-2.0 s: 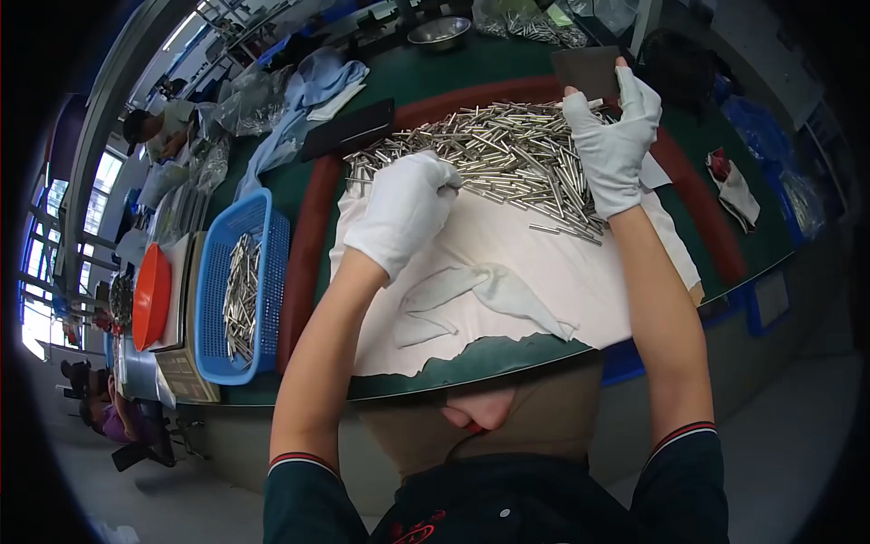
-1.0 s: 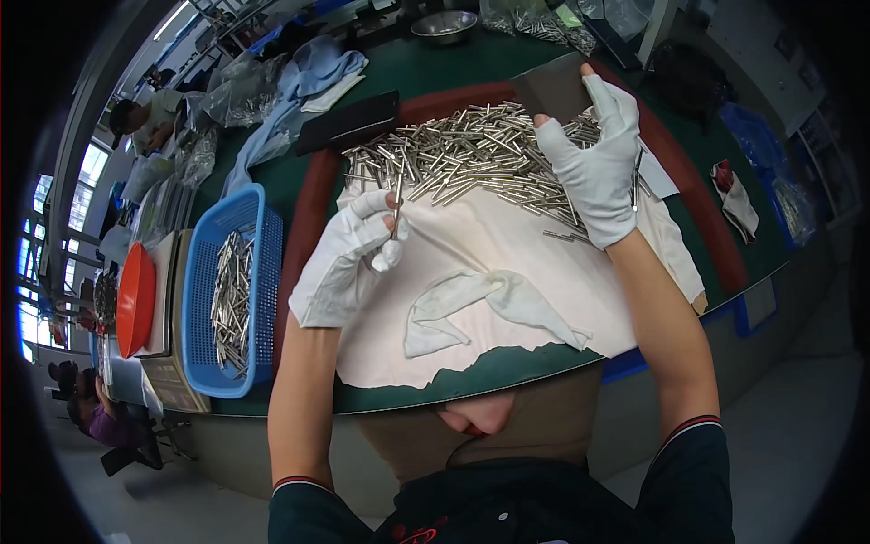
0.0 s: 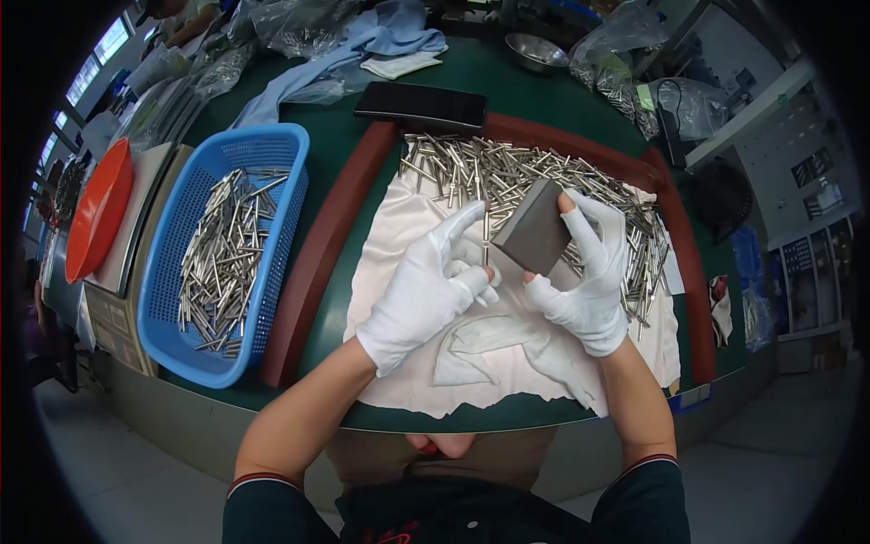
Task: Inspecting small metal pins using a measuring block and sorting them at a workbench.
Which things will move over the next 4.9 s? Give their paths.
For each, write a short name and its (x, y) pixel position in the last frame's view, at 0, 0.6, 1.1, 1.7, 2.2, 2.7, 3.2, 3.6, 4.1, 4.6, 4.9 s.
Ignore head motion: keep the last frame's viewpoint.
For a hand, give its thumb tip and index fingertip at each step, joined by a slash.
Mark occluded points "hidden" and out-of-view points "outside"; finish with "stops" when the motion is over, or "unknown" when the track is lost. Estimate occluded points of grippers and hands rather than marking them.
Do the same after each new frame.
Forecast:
dark gray rectangular block: (534, 228) (532, 231) (529, 236) (540, 237) (541, 240) (542, 244) (543, 245) (534, 233) (534, 232) (535, 234) (540, 241)
small silver metal pin: (487, 237) (494, 245) (497, 265) (499, 248) (502, 256) (504, 258) (502, 260) (505, 271) (505, 270) (503, 268) (497, 256)
left hand: (483, 275)/(472, 211) (493, 280)/(486, 219) (498, 295)/(504, 242) (490, 277)/(500, 229) (494, 287)/(508, 242) (491, 287)/(508, 245) (496, 285)/(507, 235) (501, 293)/(513, 250) (501, 295)/(510, 251) (500, 289)/(506, 243) (491, 286)/(502, 243)
right hand: (530, 272)/(559, 194) (536, 278)/(550, 197) (530, 285)/(549, 200) (530, 284)/(566, 199) (530, 285)/(569, 203) (525, 287)/(573, 207) (524, 287)/(575, 206) (521, 279)/(573, 197) (519, 275)/(572, 198) (518, 274)/(574, 203) (519, 280)/(573, 211)

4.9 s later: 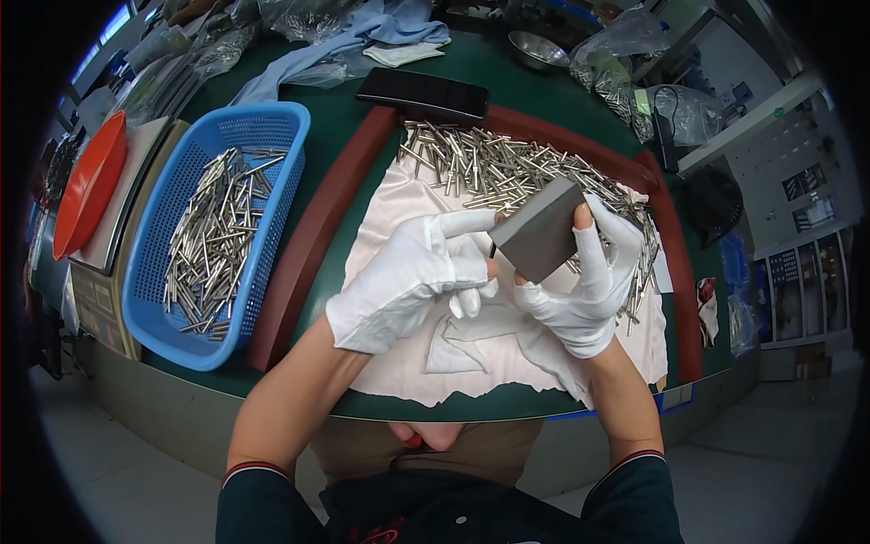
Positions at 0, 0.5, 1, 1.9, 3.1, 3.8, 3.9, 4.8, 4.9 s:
left hand: (489, 271)/(498, 231) (487, 269)/(494, 225) (488, 268)/(498, 225) (493, 277)/(491, 223) (486, 259)/(492, 211) (484, 259)/(493, 221) (492, 277)/(502, 230) (481, 262)/(488, 211) (490, 273)/(498, 226)

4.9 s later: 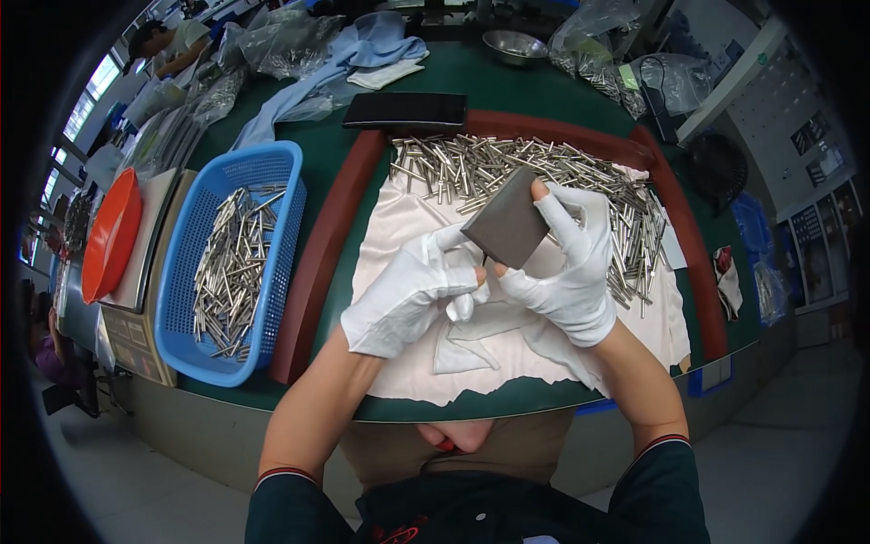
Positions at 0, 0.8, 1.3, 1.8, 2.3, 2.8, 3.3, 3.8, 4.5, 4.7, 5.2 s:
dark gray rectangular block: (508, 220) (513, 222) (538, 215) (524, 226) (519, 230) (524, 219) (513, 232) (509, 227) (517, 226) (541, 216) (530, 226)
small silver metal pin: (484, 258) (484, 257) (486, 248) (482, 241) (481, 257) (490, 257) (480, 267) (483, 267) (472, 232) stops
left hand: (481, 272)/(489, 226) (479, 276)/(492, 235) (473, 277)/(491, 224) (460, 263)/(480, 220) (474, 273)/(491, 233) (483, 288)/(490, 234) (477, 286)/(483, 231) (483, 284)/(493, 238) (467, 263)/(471, 212) (471, 266)/(471, 210) (478, 271)/(474, 205)
right hand: (501, 267)/(535, 180) (502, 273)/(539, 186) (525, 260)/(571, 177) (520, 270)/(549, 186) (515, 271)/(539, 191) (516, 267)/(547, 179) (511, 274)/(534, 188) (515, 267)/(531, 183) (512, 266)/(542, 187) (528, 259)/(571, 181) (526, 262)/(560, 188)

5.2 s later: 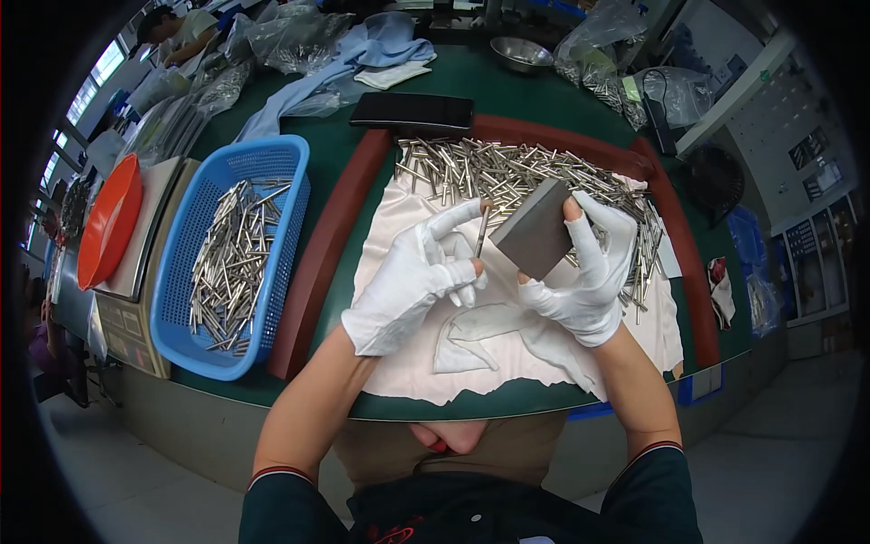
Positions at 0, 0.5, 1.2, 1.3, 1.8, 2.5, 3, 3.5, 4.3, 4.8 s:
dark gray rectangular block: (534, 230) (519, 233) (518, 233) (517, 233) (536, 226) (537, 217) (527, 231) (525, 232) stops
small silver metal pin: (483, 233) (485, 249) (485, 236) (484, 236) (481, 227) (476, 230) (479, 231) (486, 235) (492, 243) (495, 269)
left hand: (482, 272)/(478, 208) (474, 280)/(481, 222) (471, 273)/(478, 212) (467, 274)/(478, 215) (474, 265)/(471, 206) (478, 263)/(466, 202) (481, 267)/(466, 208) (486, 274)/(471, 214) (488, 281)/(481, 218) (490, 284)/(483, 225)
right hand: (528, 265)/(566, 194) (521, 276)/(541, 200) (516, 269)/(544, 202) (515, 270)/(538, 206) (529, 262)/(556, 198) (535, 253)/(553, 198) (514, 269)/(550, 211) (514, 266)/(553, 207) (513, 272)/(550, 213) (510, 272)/(545, 207)

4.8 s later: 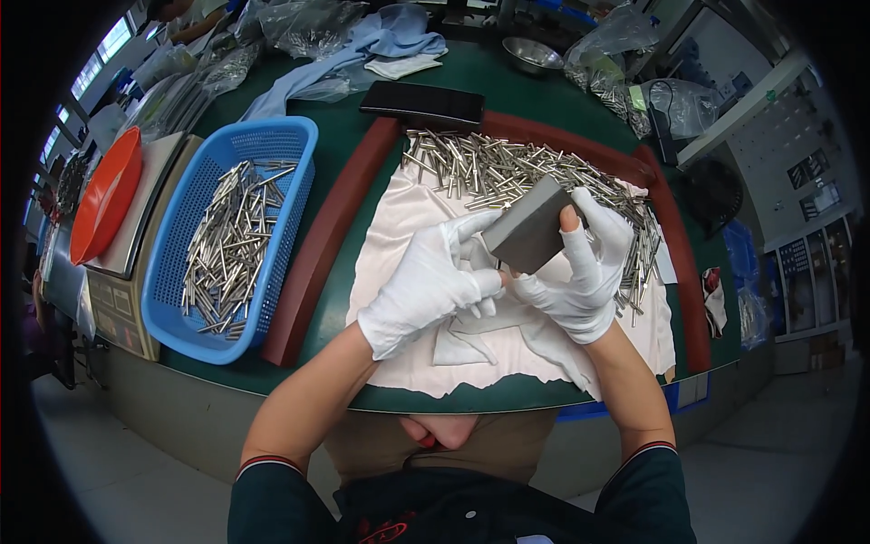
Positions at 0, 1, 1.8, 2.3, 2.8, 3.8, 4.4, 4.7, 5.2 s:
dark gray rectangular block: (527, 226) (536, 219) (527, 219) (527, 221) (554, 206) (584, 181) (591, 178) (598, 173) (623, 166)
small silver metal pin: (499, 264) (494, 241) (494, 251) (487, 231) (491, 223) (427, 213) (433, 196) (383, 181) hidden
left hand: (495, 278)/(488, 220) (489, 276)/(484, 216) (500, 272)/(488, 218) (488, 269)/(472, 214) (487, 249)/(490, 201) (400, 217)/(410, 219) (399, 211)/(409, 193) (351, 193)/(355, 180) (188, 218)/(185, 203)
right hand: (513, 267)/(555, 204) (519, 263)/(566, 192) (512, 260)/(557, 197) (517, 260)/(551, 200) (538, 243)/(586, 181) (563, 213)/(610, 166) (569, 205)/(620, 164) (572, 201)/(622, 162) (592, 187)/(644, 160)

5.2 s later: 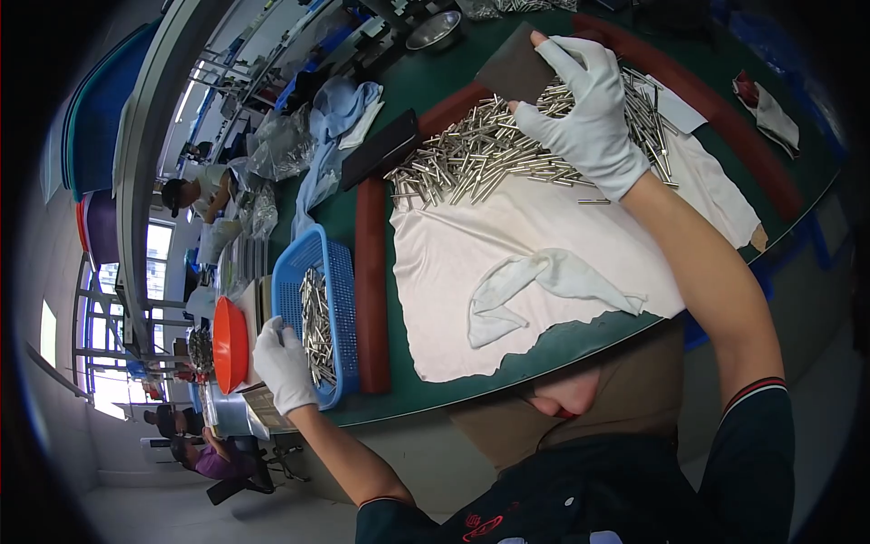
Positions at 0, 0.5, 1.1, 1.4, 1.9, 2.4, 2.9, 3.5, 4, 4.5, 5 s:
dark gray rectangular block: (515, 65) (508, 68) (500, 70) (508, 86) (517, 115) (481, 174) (476, 185) (468, 189) (466, 190) stops
small silver metal pin: hidden hidden hidden hidden hidden (460, 208) (458, 214) (473, 229) (469, 232) (477, 231) (479, 233)
left hand: (281, 328)/(275, 321) (454, 193)/(447, 190) (455, 181)/(447, 177) (462, 199)/(467, 197) (457, 202)/(450, 160) (466, 239)/(450, 191) (462, 246)/(457, 195) (466, 243)/(479, 196) (458, 245)/(472, 195) (470, 249)/(482, 206) (475, 251)/(485, 209)
right hand: (511, 108)/(526, 40) (506, 108)/(517, 43) (501, 112)/(509, 46) (518, 118)/(509, 55) (531, 153)/(515, 83) (511, 211)/(464, 138) (512, 219)/(457, 152) (500, 224)/(448, 156) (501, 224)/(447, 155) (491, 226)/(446, 153) (489, 228)/(442, 155)

